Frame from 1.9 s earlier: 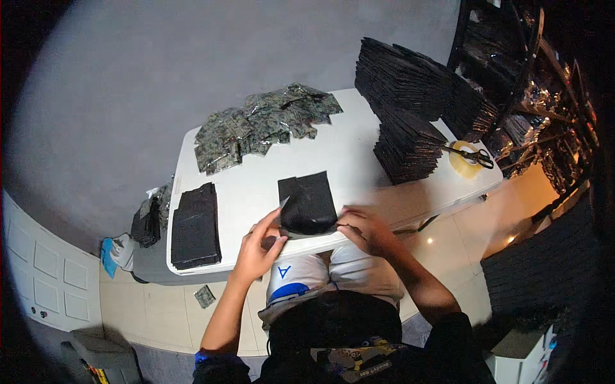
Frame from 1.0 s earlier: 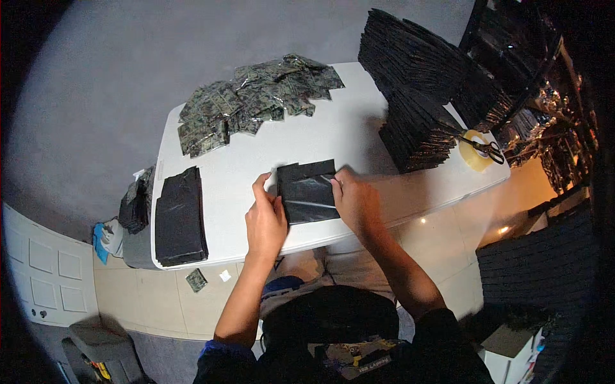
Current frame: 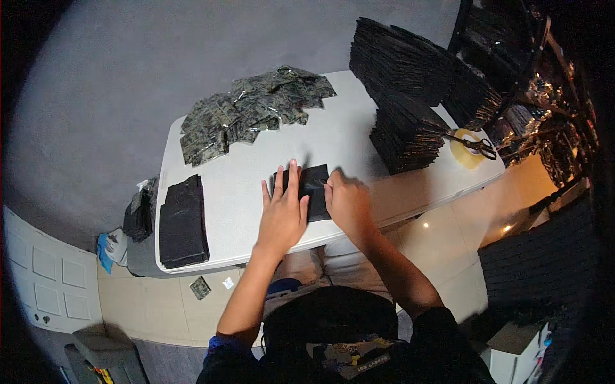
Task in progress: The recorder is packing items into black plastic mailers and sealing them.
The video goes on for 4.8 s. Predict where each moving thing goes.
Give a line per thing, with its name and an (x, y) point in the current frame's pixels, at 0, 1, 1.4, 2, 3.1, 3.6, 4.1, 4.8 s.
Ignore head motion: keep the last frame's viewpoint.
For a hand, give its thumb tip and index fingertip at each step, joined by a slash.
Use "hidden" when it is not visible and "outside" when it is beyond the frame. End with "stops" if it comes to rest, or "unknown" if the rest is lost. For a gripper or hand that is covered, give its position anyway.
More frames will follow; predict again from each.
left hand: (305, 198)/(291, 164) (302, 201)/(291, 168) (272, 187)/(265, 164) (278, 188)/(298, 180) (282, 196)/(299, 183) (284, 195)/(298, 185) (288, 187)/(296, 188) (290, 190)/(284, 186)
right hand: (328, 186)/(333, 184) (310, 203)/(311, 176) (307, 204)/(321, 172) unknown

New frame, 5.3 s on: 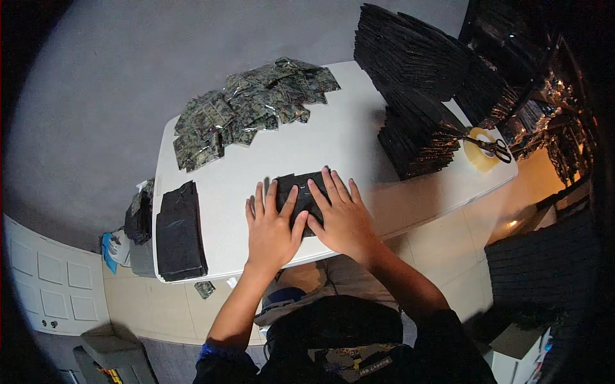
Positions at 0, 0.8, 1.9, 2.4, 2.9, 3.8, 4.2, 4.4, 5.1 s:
black plastic mailer: (304, 204) (310, 204) (311, 215) (307, 213) (303, 214) (417, 99) (413, 100) (420, 117) (414, 116)
left hand: (303, 213)/(294, 189) (284, 193)/(286, 179) (304, 236)/(296, 203) (316, 221)/(299, 187) (290, 198)/(282, 180) (394, 63)/(389, 65) (406, 69)/(385, 66) (432, 97)/(394, 81) (403, 99)/(375, 83)
right hand: (310, 216)/(314, 181) (318, 189)/(313, 166) (320, 233)/(317, 196) (307, 220)/(312, 187) (307, 222)/(326, 185) (432, 89)/(432, 76) (422, 96)/(421, 80) (409, 106)/(400, 88) (423, 97)/(415, 88)

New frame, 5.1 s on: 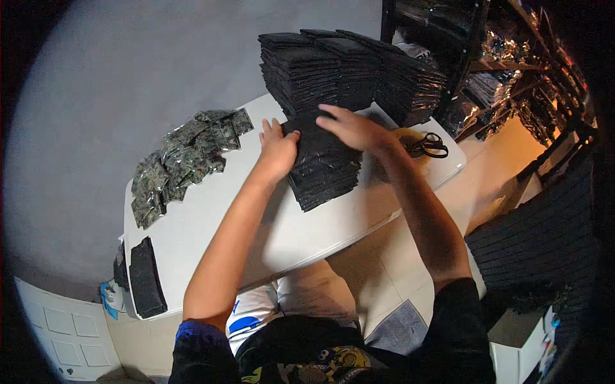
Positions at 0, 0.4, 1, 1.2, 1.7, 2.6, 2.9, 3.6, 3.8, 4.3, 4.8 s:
black plastic mailer: (317, 140) (312, 135) (303, 135) stops
camouflage item in clear wrap: hidden hidden hidden hidden (201, 151) (201, 151) (214, 240) (208, 235) (210, 237) (213, 238) (197, 238)
left hand: (296, 129)/(273, 118) (290, 132)/(310, 138) (263, 162)/(278, 163) (219, 213)/(225, 217) (180, 248)/(190, 257) (178, 243)/(180, 244) (203, 237)/(205, 227) (215, 247)/(210, 222) (220, 250)/(211, 222) (213, 244)/(200, 219) (166, 287)/(157, 278)
right hand: (314, 120)/(315, 109) (315, 123)/(334, 118) (311, 133)/(307, 104) (249, 227)/(242, 210) (203, 192)/(203, 174) (237, 236)/(243, 206) (223, 268)/(212, 260) (216, 246)/(214, 217) (218, 247)/(217, 218) (216, 251)/(220, 220) (210, 258)/(200, 236)

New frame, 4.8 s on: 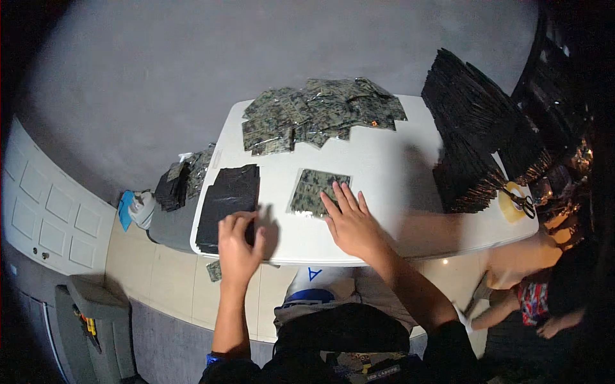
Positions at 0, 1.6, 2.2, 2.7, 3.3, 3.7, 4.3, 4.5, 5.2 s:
camouflage item in clear wrap: (320, 194) (314, 178) (314, 178) (314, 178) (314, 178) (319, 181) (316, 180) (314, 188) (333, 205)
black plastic mailer: (229, 206) (380, 202) (386, 210) (386, 210) stops
left hand: (260, 231)/(253, 216) (349, 187)/(342, 197) (357, 197)/(351, 203) (359, 198)/(354, 203) (358, 199)/(358, 196) (325, 177)/(328, 164) (329, 187)/(339, 167) (327, 192)/(323, 162) (331, 183)/(326, 176)
right hand: (326, 219)/(324, 193) (404, 190)/(417, 171) (347, 216)/(368, 192) (354, 216)/(366, 195) (375, 202)/(380, 187) (370, 205)/(373, 188) (367, 207)/(371, 189) (365, 209)/(370, 191) (361, 212)/(366, 192)

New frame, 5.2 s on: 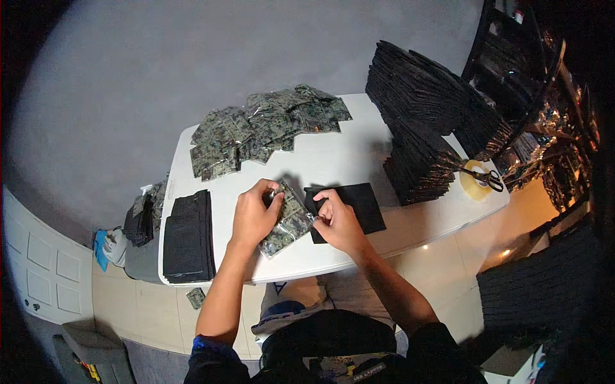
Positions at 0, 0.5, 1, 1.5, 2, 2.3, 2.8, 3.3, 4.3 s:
camouflage item in clear wrap: (283, 218) (293, 230) (291, 232) (289, 232) (287, 225) (291, 219) (292, 213) (288, 214) (286, 215)
black plastic mailer: (347, 211) (346, 210) (343, 209) (343, 208) (336, 203) (335, 205) (324, 200) (318, 209) (308, 244)
left hand: (280, 196)/(274, 190) (296, 214)/(300, 206) (296, 200)/(289, 193) (268, 222)/(276, 209) (273, 205)/(284, 209) (278, 199)/(289, 201) (278, 194)/(281, 185) (253, 205)/(252, 201) (270, 229)/(267, 221)
right hand: (316, 219)/(317, 199) (316, 219)/(316, 200) (310, 226)/(306, 208) (308, 229)/(305, 210) (309, 227)/(305, 209) (299, 221)/(294, 201) (290, 218)/(285, 195) (305, 191)/(302, 175) (299, 205)/(297, 200)

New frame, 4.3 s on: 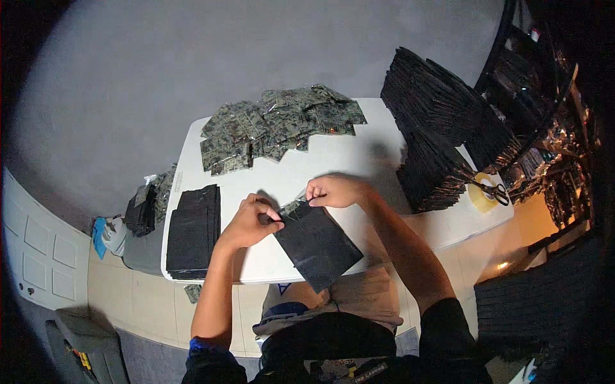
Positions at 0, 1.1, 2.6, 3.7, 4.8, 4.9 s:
camouflage item in clear wrap: (299, 215) (315, 159) hidden hidden hidden hidden
black plastic mailer: (317, 246) (317, 208) (319, 208) (328, 228) (322, 224) (323, 219)
left hand: (280, 229)/(277, 220) (278, 177)/(273, 167) (280, 181)/(276, 174) (296, 231)/(292, 218) (293, 225)/(287, 209) (289, 216)/(284, 202)
right hand: (311, 206)/(309, 201) (354, 168)/(362, 158) (356, 177)/(362, 168) (357, 223)/(362, 215) (352, 208)/(350, 190) (357, 207)/(356, 190)

